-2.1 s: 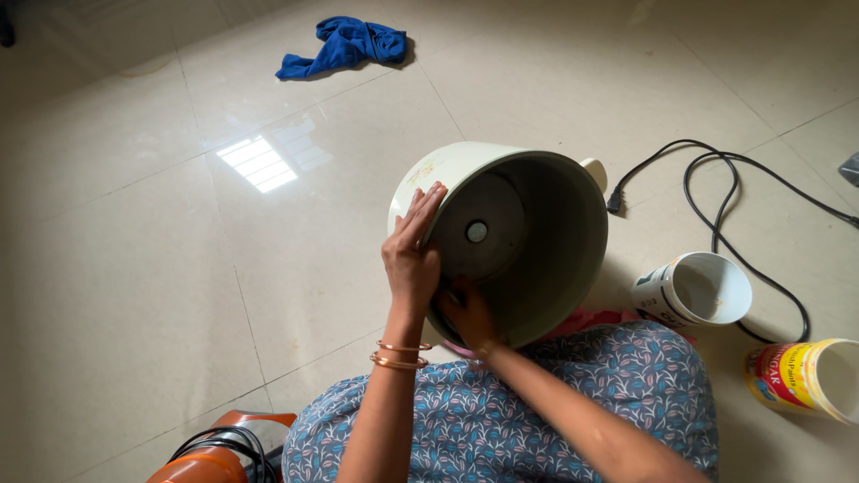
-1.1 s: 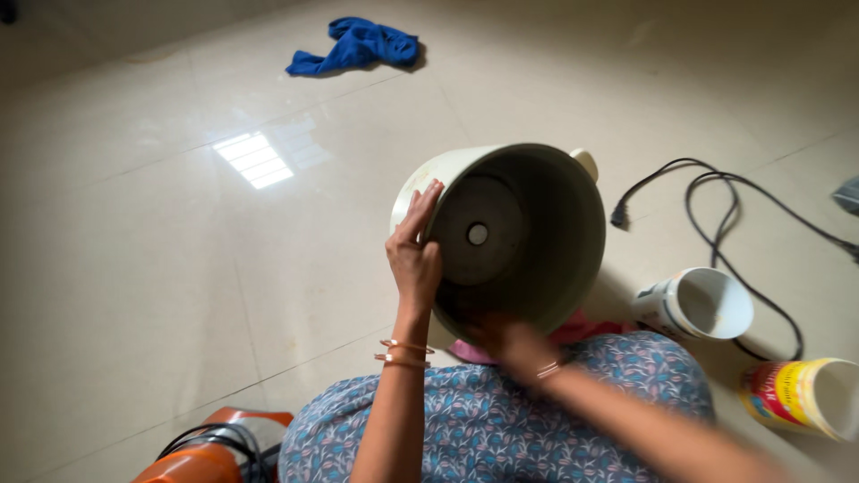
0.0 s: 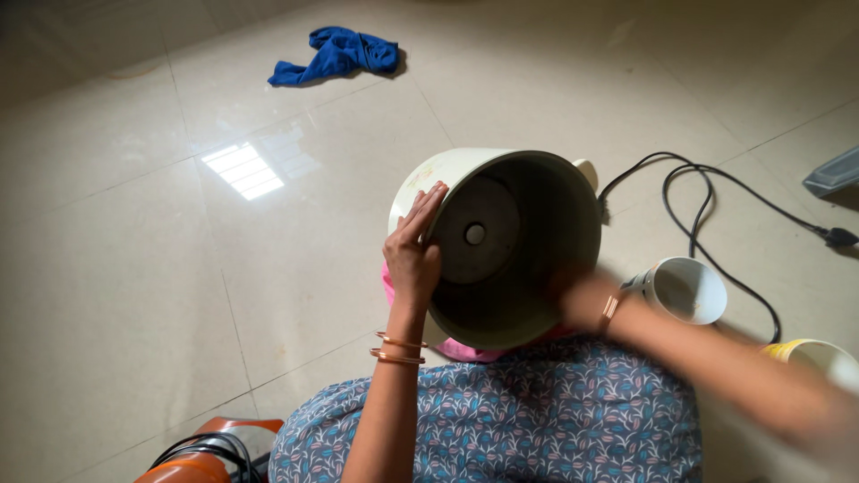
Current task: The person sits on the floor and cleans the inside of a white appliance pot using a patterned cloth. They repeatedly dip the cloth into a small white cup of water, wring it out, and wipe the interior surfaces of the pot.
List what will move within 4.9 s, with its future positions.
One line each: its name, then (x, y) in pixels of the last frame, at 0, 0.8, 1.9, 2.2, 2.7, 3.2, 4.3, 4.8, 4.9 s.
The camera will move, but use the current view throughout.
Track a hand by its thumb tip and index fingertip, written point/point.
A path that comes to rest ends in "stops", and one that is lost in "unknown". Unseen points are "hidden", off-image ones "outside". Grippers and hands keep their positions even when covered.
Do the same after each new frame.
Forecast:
white rice cooker pot: (495, 247) (498, 252) (492, 234) (492, 243) (499, 247) (500, 257) (507, 261) (508, 254) (507, 253)
floral cloth with green trim: hidden hidden hidden (492, 325) hidden hidden (566, 209) (510, 344) (563, 329)
left hand: (425, 242)/(444, 187) (451, 259)/(445, 228) (414, 209)/(405, 178) (424, 210)/(406, 180) (428, 289)/(399, 233) (422, 288)/(400, 239) stops
right hand: (547, 301)/(534, 281) (445, 326)/(440, 317) (489, 316)/(499, 316) (488, 321)/(495, 322) (457, 318)/(464, 325) (540, 282)/(536, 270) (572, 250)/(569, 236) (516, 350)/(507, 314) (572, 319)/(563, 296)

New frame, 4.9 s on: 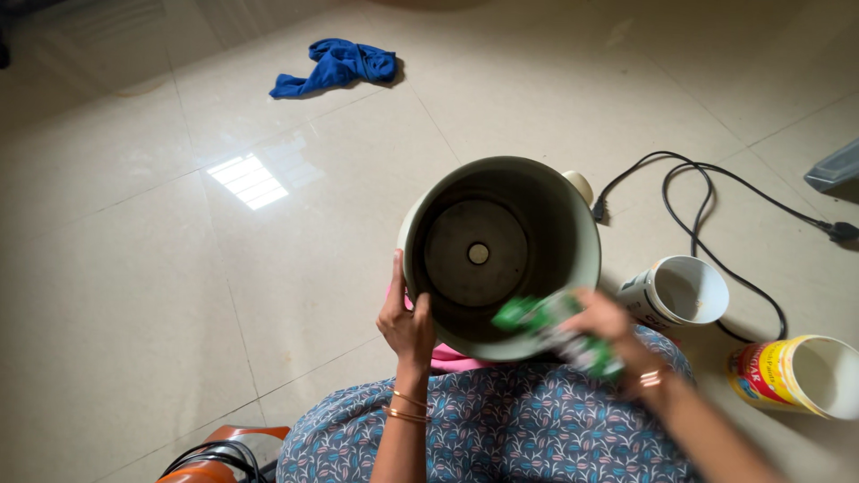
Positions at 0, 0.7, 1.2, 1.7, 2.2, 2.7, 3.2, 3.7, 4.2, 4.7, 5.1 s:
white rice cooker pot: (499, 258) (489, 239) (463, 233) (458, 227) stops
floral cloth with green trim: (557, 333) (650, 190) (690, 193) (679, 268) (517, 342) (527, 329) (538, 335) (627, 311) (833, 305) (823, 257) (732, 289)
left hand: (420, 294)/(396, 249) (417, 271)/(390, 232) (402, 268)/(375, 238) (456, 269)/(465, 243) (459, 326)/(467, 333) (454, 340)/(443, 345) (431, 355)/(418, 343) (511, 278)/(514, 292) (689, 217)/(712, 223) (769, 202)/(785, 212) (713, 287)/(718, 278)
right hand: (565, 322)/(556, 300) (686, 156)/(686, 167) (743, 138)/(716, 142) (720, 190)/(676, 224) (556, 265)/(546, 299) (591, 264)/(574, 289) (627, 259)/(603, 282) (769, 265)/(736, 263) outside outside (738, 305)/(744, 268)

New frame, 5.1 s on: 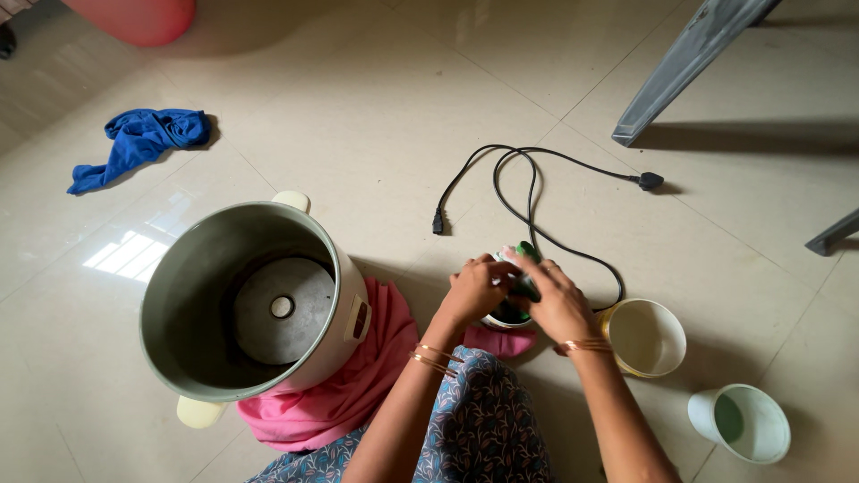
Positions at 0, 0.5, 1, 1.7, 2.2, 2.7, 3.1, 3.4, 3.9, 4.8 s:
floral cloth with green trim: (518, 279) (497, 293) (507, 287) (502, 294) (505, 294) (519, 275) (506, 296) (512, 288) (527, 270) (515, 276)
left hand: (504, 281)/(510, 270) (452, 279)/(458, 275) (444, 289)/(451, 284) (437, 296)/(444, 291) (439, 301)/(445, 297) (435, 308)/(442, 303) (433, 307)/(440, 302) (454, 301)/(461, 291) (536, 300)/(512, 253) (507, 278)/(504, 261)
right hand: (524, 294)/(518, 258) (509, 282)/(510, 287) (515, 285)/(513, 270) (512, 294)/(505, 281) (517, 294)/(510, 283) (551, 256)/(559, 238) (510, 294)/(509, 285) (507, 292)/(508, 288) (531, 252)/(544, 243) (507, 303)/(524, 269)

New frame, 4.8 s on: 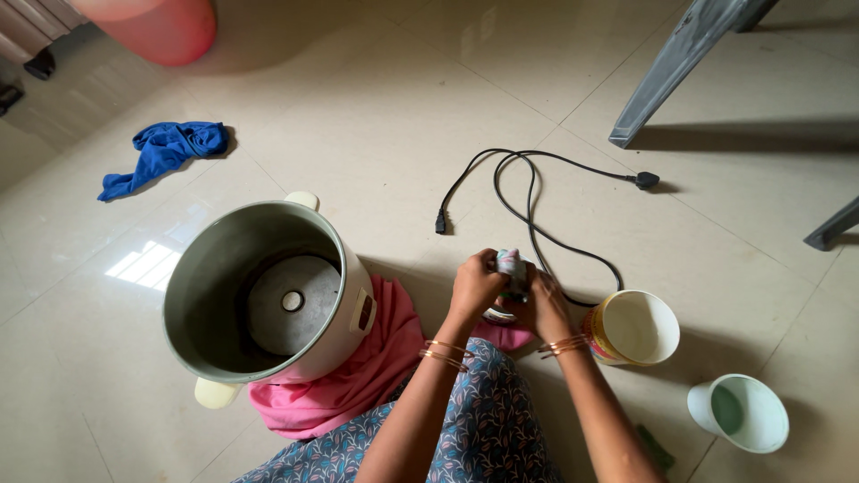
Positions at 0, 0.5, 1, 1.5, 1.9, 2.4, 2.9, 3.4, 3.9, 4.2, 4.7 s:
floral cloth with green trim: (510, 272) (516, 269) (518, 272) (512, 274) (507, 274) (507, 269) (505, 277) (528, 290) (526, 282) (520, 282) (513, 278)
left hand: (502, 274)/(500, 258) (501, 282)/(496, 255) (515, 285)/(521, 280) (509, 289)/(503, 283) (500, 293)/(499, 286) (519, 291)/(518, 282) (520, 288)/(525, 287) (541, 287)/(535, 294) (542, 292)/(523, 292) (539, 281)/(514, 283) (511, 276)/(506, 277)
right hand: (503, 299)/(519, 266) (524, 276)/(528, 250) (533, 282)/(509, 255) (526, 275)/(516, 269) (519, 269)/(518, 269) (519, 271)/(496, 257) (544, 252)/(505, 237) (529, 255)/(505, 246) (500, 227)/(482, 229) (517, 216)/(499, 224) (536, 226)/(523, 234)

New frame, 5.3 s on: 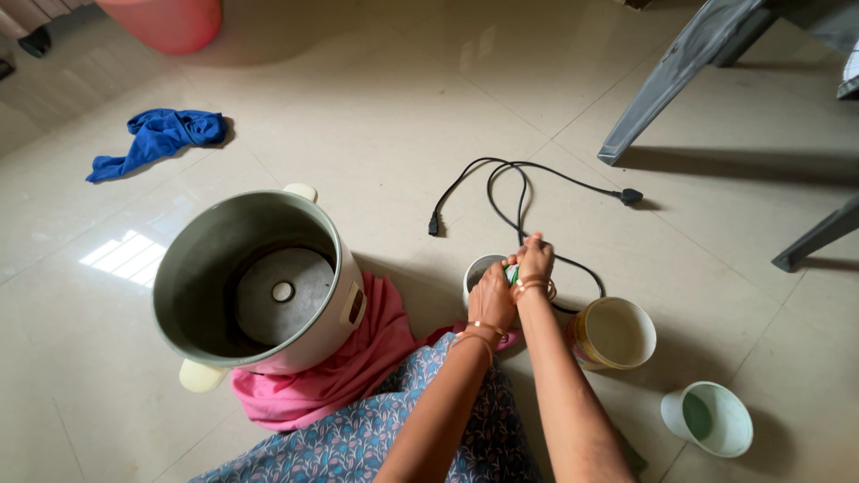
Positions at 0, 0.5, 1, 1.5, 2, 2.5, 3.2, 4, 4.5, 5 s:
floral cloth with green trim: (511, 274) (532, 292) (527, 296) (520, 283) (519, 284) (523, 281) (529, 271) (524, 283) (521, 284) (518, 288)
left hand: (518, 284)/(502, 276) (546, 307)/(533, 315) (547, 321)/(539, 318) (540, 294)/(516, 294) (536, 284)/(515, 279) (511, 278)/(510, 277) (548, 292)/(531, 304) (535, 292)/(529, 297) (525, 284)/(511, 280) (504, 284)/(494, 263)
right hand: (536, 233)/(524, 241) (570, 277)/(514, 245) (515, 239)/(483, 239) (523, 219)/(504, 238) (552, 223)/(536, 236) (563, 263)/(564, 259) (560, 242)/(509, 228) (501, 236)/(485, 215) (555, 238)/(541, 235) (522, 282)/(522, 273)

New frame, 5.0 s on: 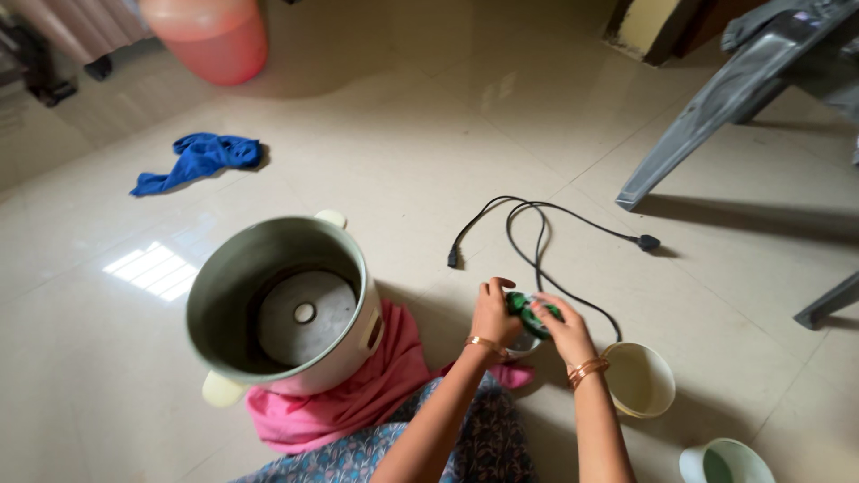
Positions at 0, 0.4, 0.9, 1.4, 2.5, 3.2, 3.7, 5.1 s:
floral cloth with green trim: (529, 313) (484, 315) (353, 411) outside (26, 464) outside (31, 436) outside
left hand: (515, 307)/(506, 286) (470, 292)/(480, 304) (343, 398)/(348, 394) outside outside outside outside outside
right hand: (533, 306)/(533, 298) (483, 326)/(487, 311) (367, 403)/(374, 396) (52, 452)/(52, 442) (67, 355)/(71, 350) (34, 365)/(46, 365) (57, 366)/(64, 365) outside

